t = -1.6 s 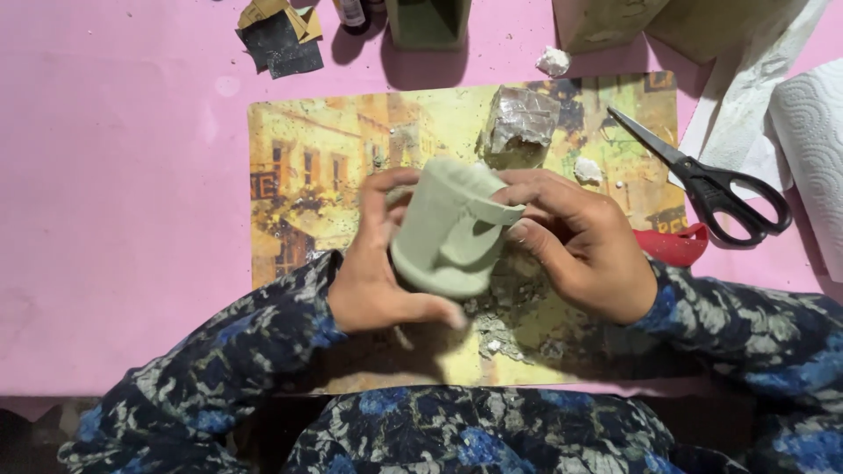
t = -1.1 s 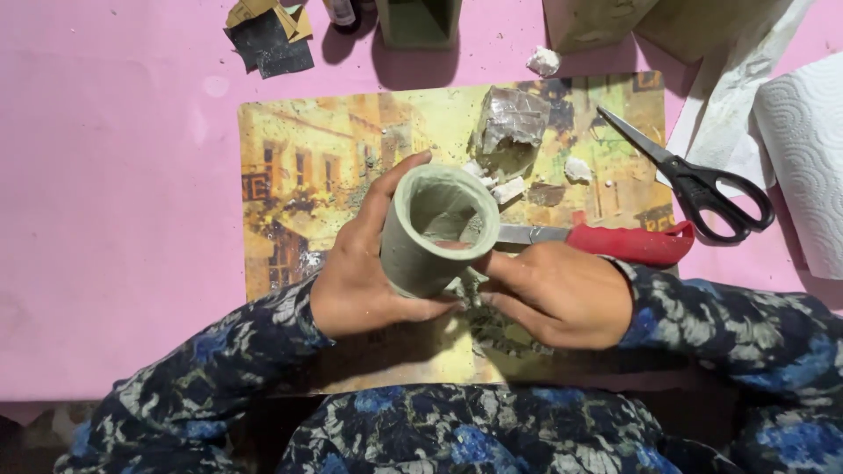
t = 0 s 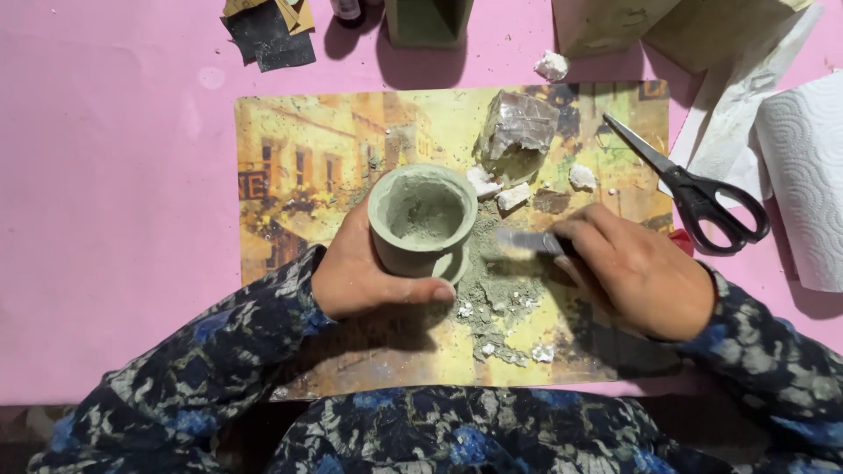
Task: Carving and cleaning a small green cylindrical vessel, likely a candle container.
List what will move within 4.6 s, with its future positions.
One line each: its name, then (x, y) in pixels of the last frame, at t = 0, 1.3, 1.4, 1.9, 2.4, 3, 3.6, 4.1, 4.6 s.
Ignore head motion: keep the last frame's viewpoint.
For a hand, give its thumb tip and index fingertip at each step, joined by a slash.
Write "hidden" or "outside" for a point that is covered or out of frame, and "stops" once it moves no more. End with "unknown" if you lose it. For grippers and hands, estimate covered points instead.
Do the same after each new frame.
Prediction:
green cylindrical vessel: (421, 224) (438, 252) (436, 252) (427, 245) (436, 243) (440, 250) (438, 245) (439, 244) (435, 238)
red-handled utility knife: (593, 244) (569, 266) (570, 267) (565, 268) hidden hidden hidden hidden hidden
left hand: (446, 296)/(440, 184) (468, 340)/(432, 206) (467, 341)/(430, 207) (454, 327)/(428, 206) (463, 321)/(433, 205) (463, 331)/(440, 215) (459, 320)/(439, 209) (465, 318)/(436, 209) (464, 312)/(436, 203)
right hand: (561, 264)/(560, 230) (489, 282)/(510, 267) (488, 282)/(511, 267) (510, 277)/(523, 267) (490, 267)/(499, 251) (501, 279)/(509, 266) (482, 273)/(490, 259) (499, 274)/(511, 260) (497, 272)/(512, 256)

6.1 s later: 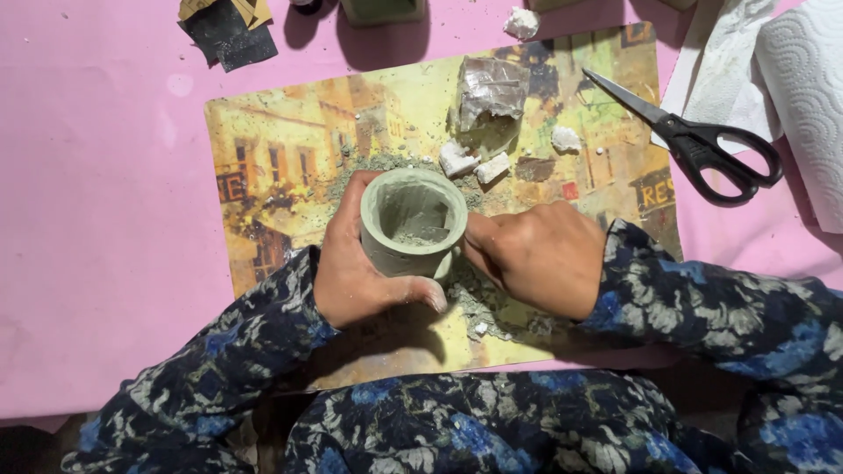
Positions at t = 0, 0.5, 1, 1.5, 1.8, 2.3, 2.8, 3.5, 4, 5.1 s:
red-handled utility knife: hidden hidden hidden (541, 240) (541, 247) hidden hidden (549, 249) hidden (573, 243)
left hand: (439, 298)/(404, 187) (439, 310)/(409, 185) (438, 310)/(409, 184) (441, 306)/(407, 185) (440, 311)/(408, 188) (438, 312)/(409, 189) (439, 309)/(410, 186) (443, 303)/(413, 191) (441, 320)/(409, 188) (418, 314)/(402, 180)
right hand: (467, 247)/(464, 224) (482, 251)/(498, 244) (488, 241)/(506, 231) (483, 246)/(500, 230) (492, 244)/(495, 235) (478, 248)/(500, 239) (481, 240)/(504, 237) (488, 246)/(498, 237) (483, 246)/(503, 241) (485, 271)/(503, 249)

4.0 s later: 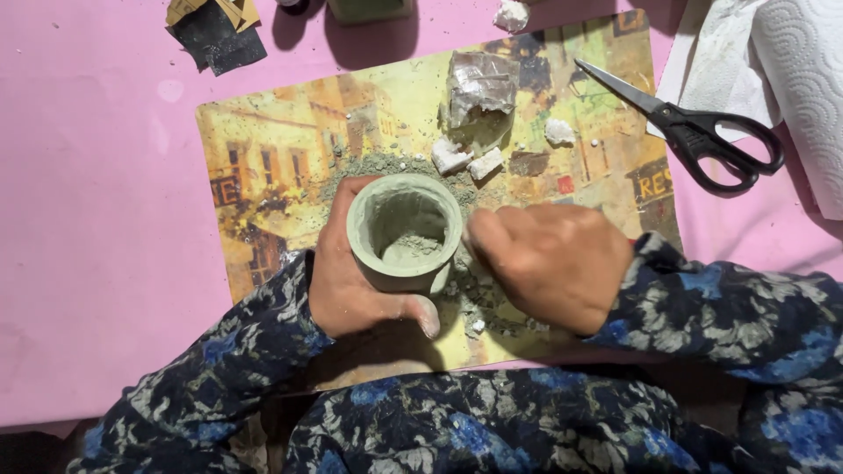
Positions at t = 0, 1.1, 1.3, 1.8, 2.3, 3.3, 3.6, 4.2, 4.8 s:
green cylindrical vessel: (403, 234) (390, 226) (394, 228) (398, 230) (388, 220) (385, 204) (403, 203) (394, 190) (407, 197)
red-handled utility knife: hidden (569, 239) (573, 232) (615, 219) (605, 219) (542, 278) (492, 273) (531, 267) (523, 292)
left hand: (435, 321)/(399, 188) (410, 316)/(393, 179) (416, 320)/(395, 180) (404, 233)/(409, 175) (386, 294)/(374, 189) (357, 241)/(372, 164) (399, 260)/(379, 165) (366, 219)/(374, 156) (328, 179)/(401, 157)
right hand: (478, 244)/(498, 238) (480, 270)/(498, 247) (468, 258)/(506, 242) (501, 235)/(543, 235) (510, 235)/(542, 226) (512, 302)/(484, 252) (471, 298)/(422, 234) (489, 290)/(439, 236) (469, 316)/(418, 261)

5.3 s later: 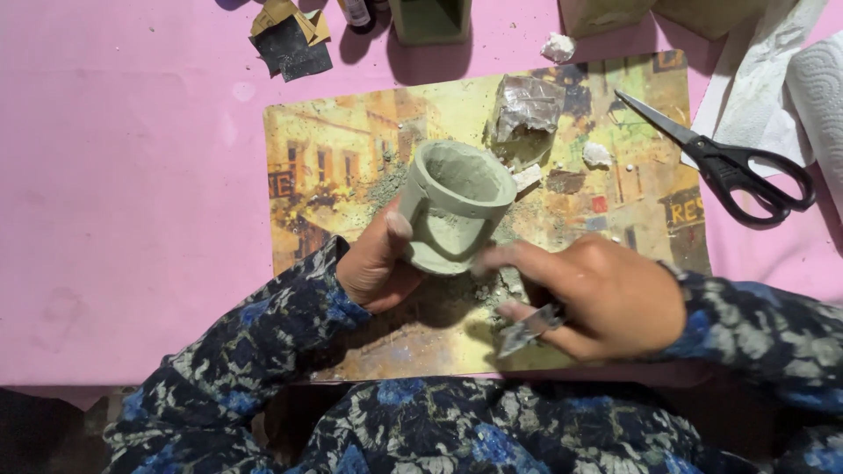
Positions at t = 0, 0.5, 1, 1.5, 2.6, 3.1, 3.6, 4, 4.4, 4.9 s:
green cylindrical vessel: (456, 207) (455, 221) (420, 208) (416, 212) (452, 254) (457, 263) (457, 267) (458, 262) (464, 269) (460, 261)
red-handled utility knife: (566, 308) (556, 306) (608, 259) (609, 275) hidden hidden hidden hidden hidden hidden
left hand: (387, 220)/(457, 176) (448, 294)/(477, 201) (393, 257)/(456, 179) (434, 299)/(441, 180) (472, 305)/(432, 200) (473, 307)/(441, 217) (473, 311)/(441, 218) (475, 307)/(440, 219) (477, 306)/(446, 221) (483, 300)/(438, 210)
right hand: (516, 316)/(483, 270) (506, 345)/(449, 266) (556, 273)/(584, 263) (565, 273)/(587, 266) (501, 272)/(503, 257) (523, 279)/(514, 257) (519, 280)/(515, 259) (509, 280)/(505, 259) (500, 283)/(497, 256) (493, 271)/(494, 252)

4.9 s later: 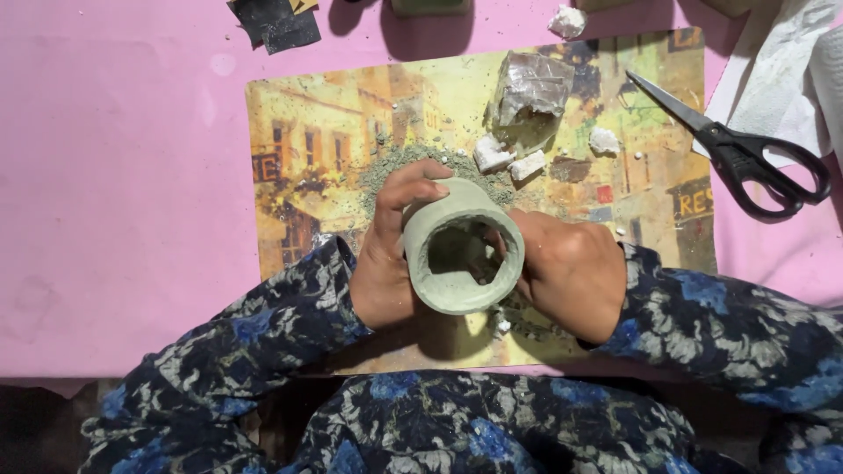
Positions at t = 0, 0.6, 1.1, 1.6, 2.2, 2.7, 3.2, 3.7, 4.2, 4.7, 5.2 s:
red-handled utility knife: hidden hidden hidden hidden hidden hidden (565, 238) (580, 226) (586, 221) (584, 232) (575, 233)
left hand: (484, 287)/(440, 192) (483, 287)/(432, 188) (481, 284)/(431, 186) (477, 297)/(445, 207) (477, 287)/(436, 196) (482, 283)/(432, 187) (476, 278)/(445, 182) (478, 291)/(455, 202) (483, 284)/(458, 201) (484, 286)/(450, 197) (491, 277)/(445, 189)
right hand: (496, 256)/(497, 236) (498, 257)/(493, 232) (509, 271)/(498, 251) (524, 275)/(496, 242) (523, 250)/(528, 233) (510, 269)/(496, 237) (515, 261)/(502, 227) (489, 259)/(511, 235) (494, 257)/(519, 231) (500, 263)/(516, 239) (485, 261)/(512, 241)

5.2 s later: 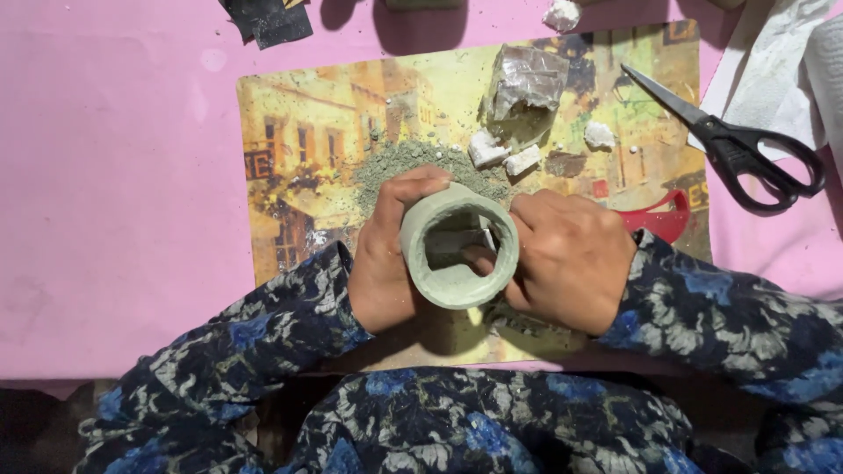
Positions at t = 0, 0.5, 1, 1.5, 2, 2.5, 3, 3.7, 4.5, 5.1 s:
right hand: (479, 258)/(506, 238) (490, 252)/(511, 225) (484, 251)/(506, 226) (484, 253)/(506, 226) (491, 256)/(505, 227) (492, 237)/(520, 222) (489, 242)/(518, 222) (494, 258)/(504, 228) (493, 256)/(510, 226) (481, 265)/(511, 237)

